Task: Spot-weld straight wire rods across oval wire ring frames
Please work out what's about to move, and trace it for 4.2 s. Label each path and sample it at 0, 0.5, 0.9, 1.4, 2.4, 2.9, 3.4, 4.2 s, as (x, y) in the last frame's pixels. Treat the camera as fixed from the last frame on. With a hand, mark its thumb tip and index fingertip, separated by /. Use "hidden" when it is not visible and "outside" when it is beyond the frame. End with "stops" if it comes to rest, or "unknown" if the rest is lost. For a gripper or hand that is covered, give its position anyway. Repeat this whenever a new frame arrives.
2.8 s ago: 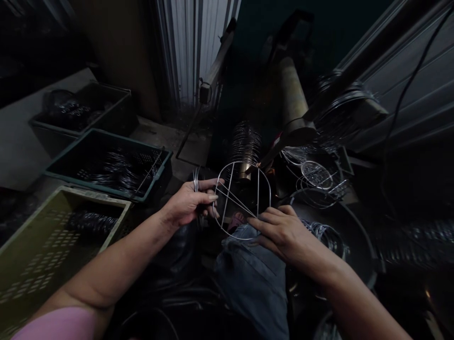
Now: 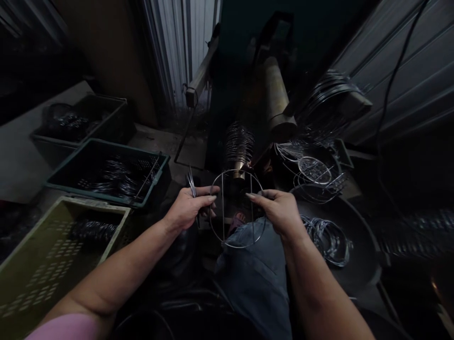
oval wire ring frame: (238, 209) (239, 201) (245, 211) (256, 204) hidden hidden hidden hidden
oval wire ring frame: hidden hidden hidden hidden hidden (213, 237) (232, 268) (238, 259)
bunch of oval wire rings: (192, 186) (193, 181) (204, 179) (217, 172) (191, 224) (197, 264) (204, 235) (202, 238)
few straight wire rods: hidden hidden (248, 200) (258, 196) (239, 207) (260, 218) (285, 230) (292, 294)
left hand: (216, 198)/(218, 189) (217, 188)/(220, 182) (226, 188)/(230, 184) (238, 181)/(242, 178) (185, 241)/(203, 213) (193, 263)/(214, 238) (214, 257)/(221, 249) (218, 253)/(223, 244)
right hand: (249, 193)/(254, 200) (251, 181)/(255, 190) (272, 199)/(268, 205) (284, 194)/(280, 200) (224, 227)/(226, 219) (234, 228)/(231, 231) (277, 258)/(277, 244) (297, 322)/(289, 310)

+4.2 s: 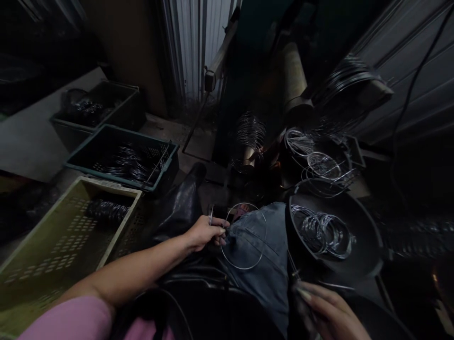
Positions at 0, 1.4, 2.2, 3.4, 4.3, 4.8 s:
oval wire ring frame: (243, 236) (241, 203) (254, 202) (272, 182) (240, 191) (240, 186)
bunch of oval wire rings: (211, 216) (207, 190) (214, 189) (227, 170) (197, 175) (196, 171)
few straight wire rods: (293, 267) (292, 229) (236, 200) (248, 177) hidden hidden
left hand: (225, 230)/(229, 224) (224, 207)/(227, 192) (232, 206)/(238, 191) (248, 184)/(252, 172) (215, 190)/(220, 178) (215, 186)/(220, 174)
right hand: (296, 289)/(288, 281) (293, 243)/(293, 227) (236, 231)/(232, 210) (250, 207)/(242, 194) (247, 224)/(239, 210) (249, 216)/(240, 203)

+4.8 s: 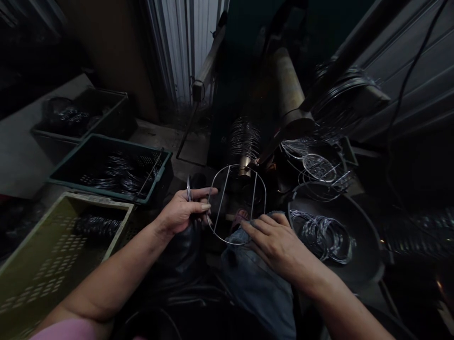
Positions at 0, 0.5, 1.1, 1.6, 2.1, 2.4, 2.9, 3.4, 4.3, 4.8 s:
oval wire ring frame: (238, 204) (240, 195) (240, 195) (234, 224) (248, 206) (252, 200) (252, 212) (268, 205) hidden hidden
bunch of oval wire rings: (189, 191) (193, 183) (193, 203) (188, 197) (198, 179) (201, 174) (211, 174) (231, 165) (202, 223) (212, 228)
left hand: (210, 207)/(216, 191) (214, 197)/(219, 182) (210, 212)/(214, 204) (208, 207)/(213, 197) (222, 190)/(225, 181) (225, 183)/(228, 175) (241, 188)/(238, 180) (258, 180)/(255, 174) (207, 218)/(217, 202) (229, 246)/(226, 225)
right hand: (249, 238)/(239, 223) (253, 228)/(242, 213) (211, 199)/(210, 199) (253, 205)/(251, 214) (259, 187)/(260, 190) (263, 179)/(263, 183) (272, 195)/(271, 195) (291, 191)/(291, 190) (238, 207)/(246, 192) (280, 251)/(277, 247)

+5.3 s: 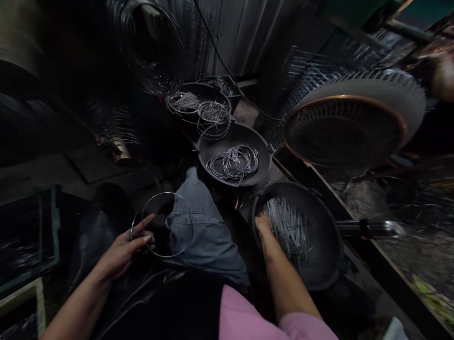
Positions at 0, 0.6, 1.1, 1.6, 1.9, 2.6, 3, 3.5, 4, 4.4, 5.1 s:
oval wire ring frame: (167, 224) (164, 228) (149, 230) (121, 221) (124, 213) (123, 195) (113, 185) (110, 183) (106, 209) (98, 208) (89, 198)
bunch of oval wire rings: (133, 230) (125, 236) (106, 245) (66, 244) (72, 235) (64, 219) (57, 209) (54, 206) (26, 238) (11, 240) (1, 231)
bunch of straight wire rods: hidden (278, 219) (271, 202) (197, 184) (108, 212) (101, 203) (92, 195) (86, 194) (111, 203) (102, 204) (94, 193)
left hand: (151, 236)/(151, 217) (144, 244)/(146, 224) (129, 249)/(132, 225) (96, 244)/(102, 219) (99, 234)/(107, 209) (90, 220)/(102, 196) (83, 208)/(96, 184) (82, 206)/(95, 183) (64, 235)/(77, 210) (53, 235)/(67, 211) (44, 224)/(59, 200)
right hand: (255, 210)/(255, 211) (277, 211)/(281, 208) (257, 207)/(274, 195) (188, 213)/(184, 200) (128, 260)/(111, 239) (123, 238)/(110, 223) (115, 228)/(103, 214) (111, 226)/(99, 214) (137, 238)/(121, 220) (133, 236)/(110, 220) (128, 224)/(108, 208)

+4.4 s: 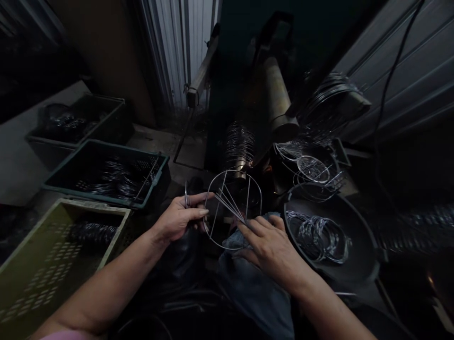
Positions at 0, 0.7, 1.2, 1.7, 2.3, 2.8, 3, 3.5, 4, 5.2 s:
oval wire ring frame: (233, 209) (234, 198) (237, 198) (238, 195) (223, 228) (236, 214) (239, 204) (240, 200) (256, 207) hidden
bunch of oval wire rings: (187, 195) (187, 188) (189, 187) (186, 205) (180, 208) (191, 195) (192, 186) (193, 183) (213, 180) hidden
bunch of straight wire rods: (231, 205) (233, 194) (237, 190) (217, 187) (244, 201) (265, 186) (268, 174) (263, 173) (282, 182) (288, 218)
left hand: (209, 211)/(213, 195) (210, 201)/(215, 186) (213, 199)/(217, 185) (205, 212)/(210, 203) (196, 214)/(206, 207) (214, 206)/(216, 196) (216, 197)/(218, 188) (217, 192)/(220, 184) (234, 192)/(238, 185) (236, 254)/(240, 235)
right hand: (240, 248)/(235, 224) (244, 236)/(239, 213) (246, 233)/(242, 211) (237, 220)/(225, 210) (245, 216)/(242, 220) (251, 201)/(255, 199) (253, 190)/(258, 189) (257, 183)/(260, 183) (281, 198)/(283, 196) (280, 239)/(279, 229)

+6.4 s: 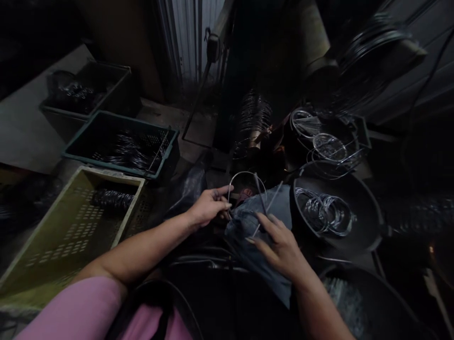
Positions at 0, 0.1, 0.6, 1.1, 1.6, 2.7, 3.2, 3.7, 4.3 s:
oval wire ring frame: (248, 201) (249, 197) (262, 183) (271, 174) (278, 167) (248, 177) (243, 173) (242, 175) (246, 163)
bunch of straight wire rods: (261, 203) (246, 191) (237, 177) (243, 170) (248, 161) (246, 177) (244, 171) (237, 179) (240, 169)
left hand: (233, 207)/(234, 189) (232, 200)/(233, 182) (242, 186)/(244, 169) (250, 177)/(251, 162) (254, 169)/(257, 152) (225, 179)/(229, 166) (221, 173)/(224, 161) (219, 175)/(222, 162) (222, 165)/(227, 152)
right hand: (255, 237)/(255, 213) (246, 231)/(242, 209) (246, 213)/(238, 194) (254, 205)/(245, 187) (259, 196)/(250, 179) (257, 209)/(249, 192) (254, 208)/(244, 188) (249, 205)/(244, 194) (254, 196)/(248, 185)

